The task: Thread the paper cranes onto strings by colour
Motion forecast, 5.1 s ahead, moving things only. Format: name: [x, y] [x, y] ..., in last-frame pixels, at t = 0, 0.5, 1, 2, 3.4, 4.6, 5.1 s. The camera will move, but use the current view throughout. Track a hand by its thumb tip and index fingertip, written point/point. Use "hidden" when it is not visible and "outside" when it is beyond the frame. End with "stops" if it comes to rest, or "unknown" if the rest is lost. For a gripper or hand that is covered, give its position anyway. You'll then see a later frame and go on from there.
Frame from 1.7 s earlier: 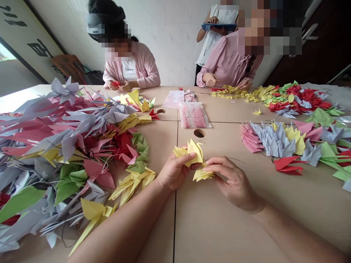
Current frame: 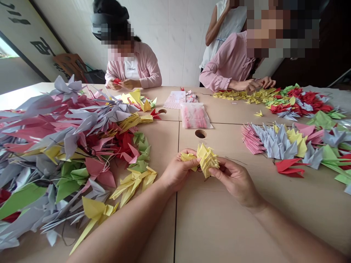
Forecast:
left hand: [204, 159]/[197, 157] [201, 160]/[202, 156] [198, 154]/[196, 147] [203, 160]/[202, 154] [194, 146]/[196, 150] [203, 156]/[200, 158] [205, 158]/[209, 151]
right hand: [209, 169]/[206, 163] [214, 163]/[211, 158] [213, 165]/[210, 159] [218, 168]/[214, 162] [213, 170]/[211, 166] [211, 171]/[209, 167] [210, 164]/[206, 154]

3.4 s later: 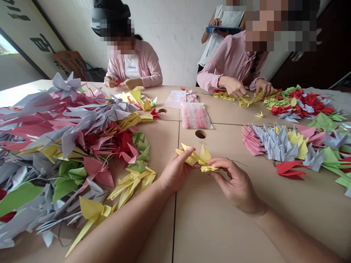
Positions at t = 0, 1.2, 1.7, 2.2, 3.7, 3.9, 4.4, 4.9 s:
tightly stacked yellow crane string: [200, 159] [202, 160] [208, 162] [209, 169] [212, 160] [211, 163] [210, 169] [225, 141]
left hand: [195, 147]/[196, 151] [203, 157]/[200, 159] [205, 159]/[209, 152] [199, 176]/[211, 155] [205, 160]/[190, 140] [214, 164]/[214, 160] [216, 170]/[215, 166] [191, 146]/[191, 140]
right hand: [213, 172]/[211, 168] [211, 173]/[210, 168] [210, 166]/[207, 155] [211, 172]/[205, 158] [213, 159]/[207, 156] [216, 158]/[210, 155] [216, 163]/[212, 161] [225, 144]/[228, 132]

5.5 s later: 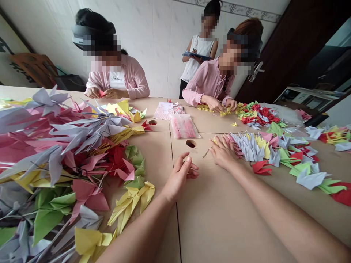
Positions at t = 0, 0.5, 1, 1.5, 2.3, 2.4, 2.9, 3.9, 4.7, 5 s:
tightly stacked yellow crane string: [218, 142] [222, 139] [224, 143] [232, 147] stops
loose yellow crane string: [121, 215] [121, 215] [121, 215] [121, 215] [121, 215] [121, 215] [135, 227] [193, 208] [195, 198] [196, 200]
left hand: [190, 156]/[190, 153] [191, 157]/[195, 158] [197, 162]/[200, 164] [213, 184]/[221, 187] [227, 203]/[219, 192] [236, 249]/[227, 244] outside/[115, 242] [182, 217]/[183, 217] [179, 194]/[170, 176] [177, 194]/[169, 178]
right hand: [211, 147]/[210, 140] [214, 143]/[214, 137] [216, 142]/[220, 133] [165, 184]/[158, 162] [150, 223]/[145, 203] [157, 227]/[152, 200] [162, 218]/[158, 220] [205, 193]/[201, 195] [211, 182]/[210, 186] [214, 180]/[212, 183]

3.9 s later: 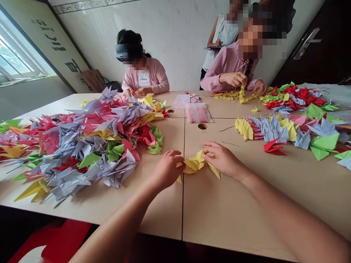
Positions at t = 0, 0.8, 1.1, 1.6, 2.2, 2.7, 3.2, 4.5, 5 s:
loose yellow crane string: [194, 164] [197, 159] [197, 160] [202, 165] [208, 160] [205, 161] stops
single yellow paper crane: hidden hidden hidden hidden hidden hidden hidden [159, 84] [186, 133]
left hand: [184, 165]/[185, 166] [183, 151]/[179, 143] [181, 150]/[178, 145] [188, 160]/[185, 149] [185, 159]/[187, 152] [183, 156]/[184, 150] [177, 142]/[175, 138] [160, 79]/[158, 81] [177, 132]/[174, 127]
right hand: [204, 154]/[201, 157] [209, 146]/[210, 152] [212, 145]/[212, 150] [212, 152]/[211, 137] [191, 176]/[182, 161] [212, 169]/[208, 147] [224, 138]/[221, 138] [216, 143]/[213, 146] [215, 144]/[213, 145]

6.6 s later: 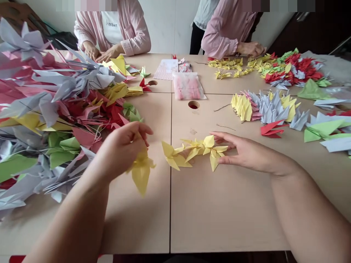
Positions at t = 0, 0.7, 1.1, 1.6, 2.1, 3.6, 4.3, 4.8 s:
loose yellow crane string: [196, 150] [197, 152] [195, 152] [197, 152] [197, 146] [200, 151] [191, 119] [191, 119]
single yellow paper crane: [141, 168] [159, 161] [152, 154] hidden hidden hidden hidden hidden
green crane string: [132, 113] [132, 113] [132, 113] [132, 113] [132, 113] [132, 113] [132, 113] [135, 124]
left hand: [143, 141]/[151, 135] [155, 134]/[159, 131] [148, 125]/[151, 124] [121, 88]/[120, 84] [188, 164]/[182, 130] [179, 170]/[177, 133] [157, 149]/[159, 132] [166, 153]/[166, 141]
right hand: [216, 158]/[209, 133] [211, 147]/[208, 140] [206, 144]/[205, 145] [207, 140]/[203, 143] [207, 140]/[206, 142] [216, 162]/[207, 133] [209, 135]/[211, 124] [208, 137]/[207, 129]

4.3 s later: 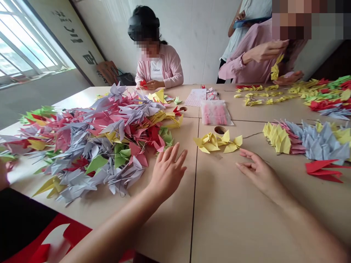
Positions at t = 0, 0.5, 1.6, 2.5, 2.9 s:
green crane string: [166, 138] [171, 143] [182, 156] [163, 147] [163, 147]
left hand: [185, 167]/[188, 152] [193, 172]/[193, 160] [184, 173]/[188, 162] [135, 148]/[136, 148] [146, 145]/[137, 153]
right hand: [236, 162]/[238, 150] [235, 163]/[234, 154] [234, 165]/[232, 157] [234, 166]/[231, 160] [234, 166]/[231, 161]

